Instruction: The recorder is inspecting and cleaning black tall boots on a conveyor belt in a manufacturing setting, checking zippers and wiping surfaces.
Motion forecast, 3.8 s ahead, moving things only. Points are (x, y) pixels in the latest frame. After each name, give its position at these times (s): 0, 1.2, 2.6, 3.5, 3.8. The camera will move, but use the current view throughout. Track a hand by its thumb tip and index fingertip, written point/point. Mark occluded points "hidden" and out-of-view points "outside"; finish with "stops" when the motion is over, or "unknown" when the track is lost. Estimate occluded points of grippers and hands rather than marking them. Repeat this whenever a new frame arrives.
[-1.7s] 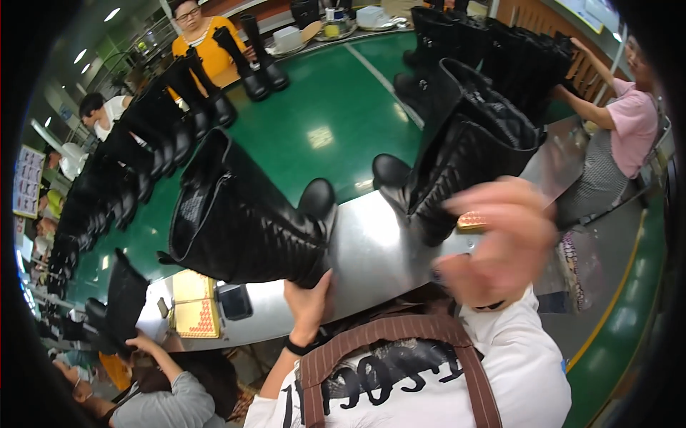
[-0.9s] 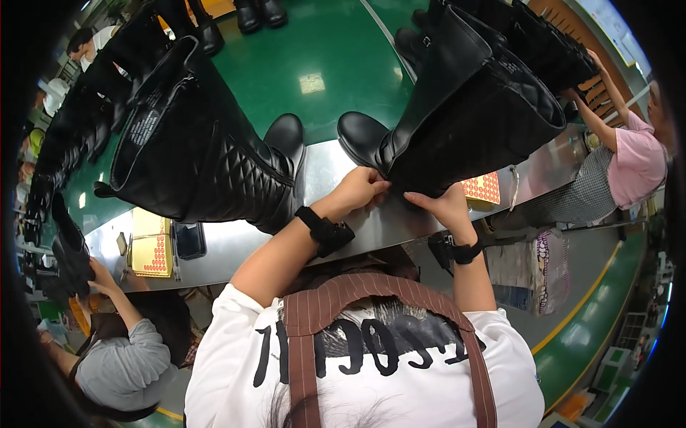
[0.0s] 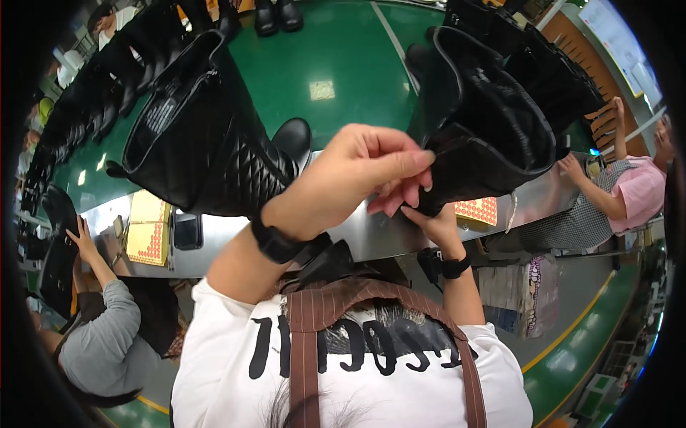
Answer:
tall black quilted boot: (209, 150) (230, 138) (231, 128) (248, 131) (248, 131)
tall black quilted boot: (477, 123) (451, 139) (449, 125) (449, 125) (451, 115)
left hand: (410, 155)/(413, 179) (284, 218)/(267, 187) (244, 54)/(235, 39) (230, 198)/(240, 102) (464, 298)/(497, 224)
right hand: (405, 208)/(414, 184) (399, 223)/(410, 202) (287, 116)/(259, 93) (545, 65)/(537, 44) (469, 67)/(450, 32)

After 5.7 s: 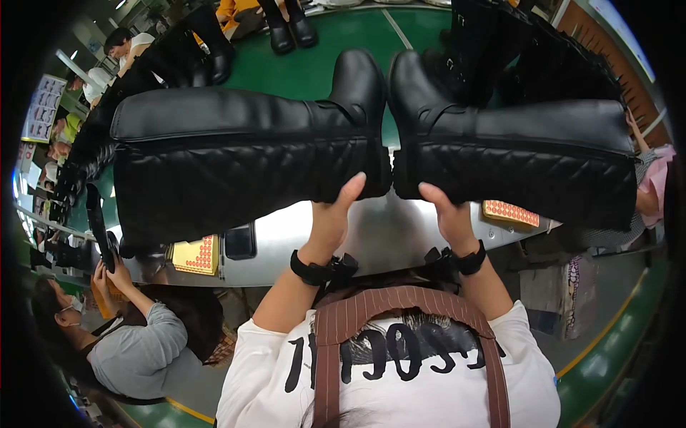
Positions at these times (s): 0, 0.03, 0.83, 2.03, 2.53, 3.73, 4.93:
tall black quilted boot: (252, 150) (254, 150) (481, 201) (313, 84) (321, 104) hidden outside
tall black quilted boot: (509, 150) (510, 149) (416, 116) (403, 70) (406, 96) (367, 21) (331, 12)
left hand: (359, 178)/(353, 158) (363, 179)/(356, 160) (344, 163)/(353, 144) (295, 173)/(311, 156) (295, 172)/(314, 159) (320, 160)/(343, 159) (325, 167)/(343, 167)
right hand: (425, 189)/(421, 173) (417, 191)/(418, 172) (440, 160)/(404, 160) (443, 161)/(423, 154) (443, 159)/(424, 153) (352, 71)/(362, 54) (387, 219)/(386, 205)

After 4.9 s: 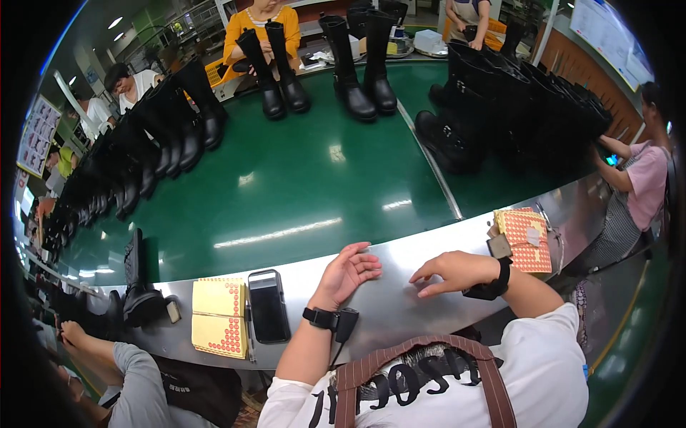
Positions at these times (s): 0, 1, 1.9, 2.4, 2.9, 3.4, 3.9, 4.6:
tall black quilted boot: (377, 64) (377, 64) (377, 64) (377, 64) (374, 67) (486, 204) (503, 244) (519, 295)
pair of black buckled boots: (463, 118) (455, 106) (258, 185) (234, 170) stops
small brown cleaning pad: (499, 247) (499, 247) (499, 247) (499, 247) (499, 247) (499, 247) (499, 247) (451, 229)
left hand: (351, 247)/(368, 245) (354, 243)/(371, 242) (356, 248)/(368, 246) (354, 255)/(370, 253) (354, 259)/(369, 255) (380, 227)/(423, 231) (395, 249)/(439, 248) (403, 261)/(448, 262)
right hand: (423, 297)/(416, 282) (454, 48)/(466, 36) (204, 175)/(218, 147) (388, 124)/(390, 100) (386, 123)/(386, 99) (434, 289)/(437, 250) (515, 241)/(527, 233) (461, 237)/(471, 228)

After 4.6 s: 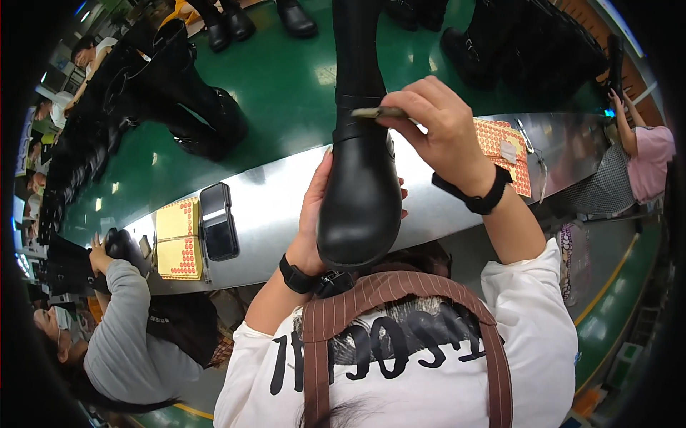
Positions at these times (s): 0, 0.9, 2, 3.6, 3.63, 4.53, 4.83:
tall black quilted boot: (359, 134) (356, 115) (324, 108) outside outside outside outside
black quilted buckled boot: outside outside outside outside outside (412, 1) outside
small brown cleaning pad: (375, 112) (395, 25) (455, 70) hidden hidden (414, 155) (414, 155)
left hand: (327, 154)/(385, 158) (326, 158)/(389, 162) (313, 149)/(348, 144) (295, 152)/(304, 143) (292, 152)/(302, 144) (296, 148)/(302, 140) (349, 149)/(297, 102)
right hand: (391, 124)/(402, 112) (398, 38)/(402, 18) (464, 83)/(475, 80) (313, 28)/(329, 24) (315, 27)/(329, 22) outside outside

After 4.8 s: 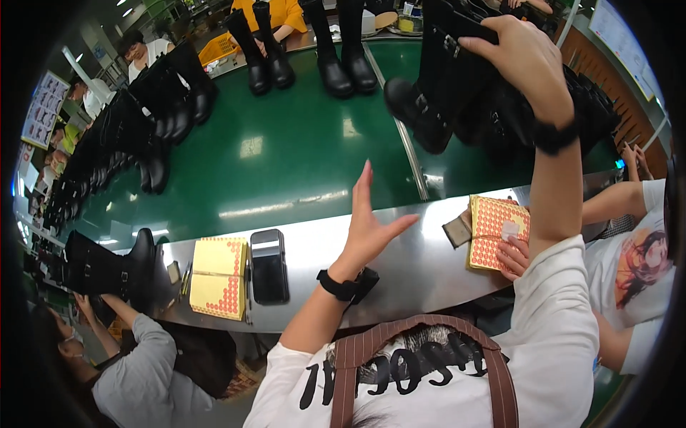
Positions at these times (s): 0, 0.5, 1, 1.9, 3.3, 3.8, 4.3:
black quilted buckled boot: (431, 86) (358, 200) (306, 214) (296, 232) (332, 156) (334, 156) (335, 165)
black quilted buckled boot: (477, 91) (467, 237) (461, 209) (458, 217) (407, 148) (405, 148) (407, 159)
left hand: (410, 219)/(367, 169) (394, 271)/(375, 229) (353, 269)/(346, 250) (334, 264)/(354, 246) (313, 232)/(334, 215) stops
right hand: (466, 42)/(485, 30) (469, 275)/(528, 210) (423, 282)/(433, 243) (441, 247)/(413, 240) (445, 210)/(423, 204) stops

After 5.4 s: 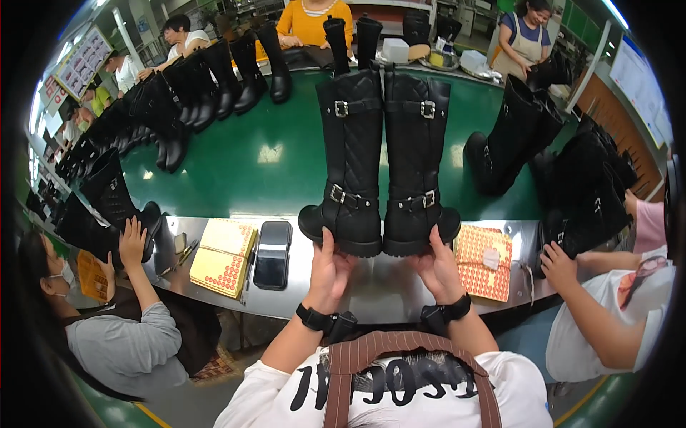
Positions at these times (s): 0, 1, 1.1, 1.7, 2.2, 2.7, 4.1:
black quilted buckled boot: (349, 166) (349, 168) (349, 167) (343, 168) (289, 158) (363, 174) (394, 190)
black quilted buckled boot: (415, 166) (419, 168) (420, 167) (424, 170) (401, 192) (393, 265) (393, 265)
small brown cleaning pad: hidden hidden hidden hidden hidden (442, 260) (417, 228)
left hand: (323, 230)/(329, 219) (325, 232)/(326, 220) (325, 233)/(324, 221) (328, 235)/(314, 223) (263, 224)/(282, 207) (326, 217)/(349, 208) (362, 221)/(357, 219)
right hand: (437, 227)/(423, 219) (439, 228)/(425, 221) (439, 229)/(425, 221) (433, 238)/(427, 226) (448, 224)/(440, 218) (454, 254)/(462, 244) (422, 231)/(425, 222)

